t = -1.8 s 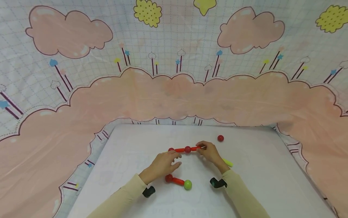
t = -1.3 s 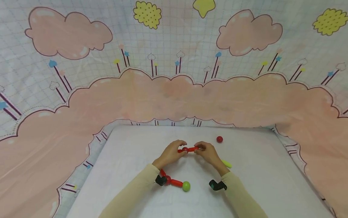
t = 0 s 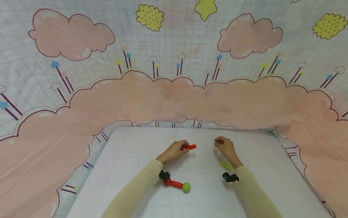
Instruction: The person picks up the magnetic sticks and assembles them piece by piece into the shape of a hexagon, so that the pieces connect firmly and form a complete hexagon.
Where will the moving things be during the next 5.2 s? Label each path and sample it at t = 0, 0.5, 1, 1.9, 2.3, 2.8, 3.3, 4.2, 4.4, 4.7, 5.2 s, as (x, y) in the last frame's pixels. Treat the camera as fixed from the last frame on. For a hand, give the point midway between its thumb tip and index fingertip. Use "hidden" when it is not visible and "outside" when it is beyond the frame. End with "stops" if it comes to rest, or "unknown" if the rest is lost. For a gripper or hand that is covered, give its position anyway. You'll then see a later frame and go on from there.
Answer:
red magnetic ball: (220, 141) (220, 141) (219, 143) (209, 144) (204, 146) (201, 145) (199, 145) (195, 143) (195, 146) stops
right hand: (211, 142) (215, 142) (213, 143) (203, 144) (199, 145) (195, 145) (194, 145) (218, 157) (220, 161) (222, 166) (218, 162)

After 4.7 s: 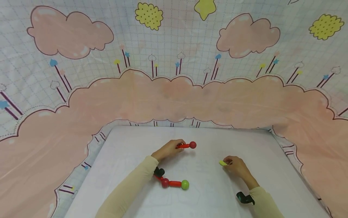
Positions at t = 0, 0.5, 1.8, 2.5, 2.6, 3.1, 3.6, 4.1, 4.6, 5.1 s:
red magnetic ball: (193, 145) (193, 145) (194, 147) (194, 153) stops
yellow-green magnetic stick: (224, 163) (220, 160) (203, 151) (203, 153) (203, 153) (202, 157) (201, 158) (200, 159) (198, 161) (196, 162)
left hand: (181, 148) (181, 148) (182, 150) (179, 149) (178, 149) (176, 158) (177, 172) (175, 184) (179, 180) (184, 177)
right hand: (220, 164) (216, 161) (199, 151) (199, 154) (199, 154) (200, 158) (199, 159) (198, 160) (195, 161) (193, 162)

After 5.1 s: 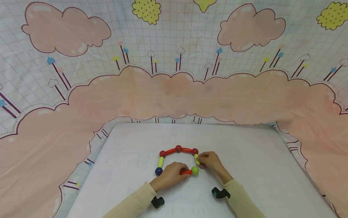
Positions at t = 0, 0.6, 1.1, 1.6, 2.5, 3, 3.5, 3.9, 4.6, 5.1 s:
chain of magnetic sticks and balls: (178, 163) (179, 162) (179, 163) (179, 163) (189, 158) (191, 156) stops
red magnetic ball: (195, 151) (194, 152) (195, 152) (194, 152) (199, 146) (199, 146) (200, 145) stops
yellow-green magnetic stick: (197, 159) (195, 160) (196, 160) (196, 159) (203, 153) (204, 151) stops
left hand: (185, 173) (187, 172) (174, 161) (167, 152) (173, 150) (175, 148) (173, 150) (174, 151) stops
right hand: (194, 159) (193, 159) (196, 161) (191, 169) (201, 161) (205, 159) (205, 154) (204, 154) stops

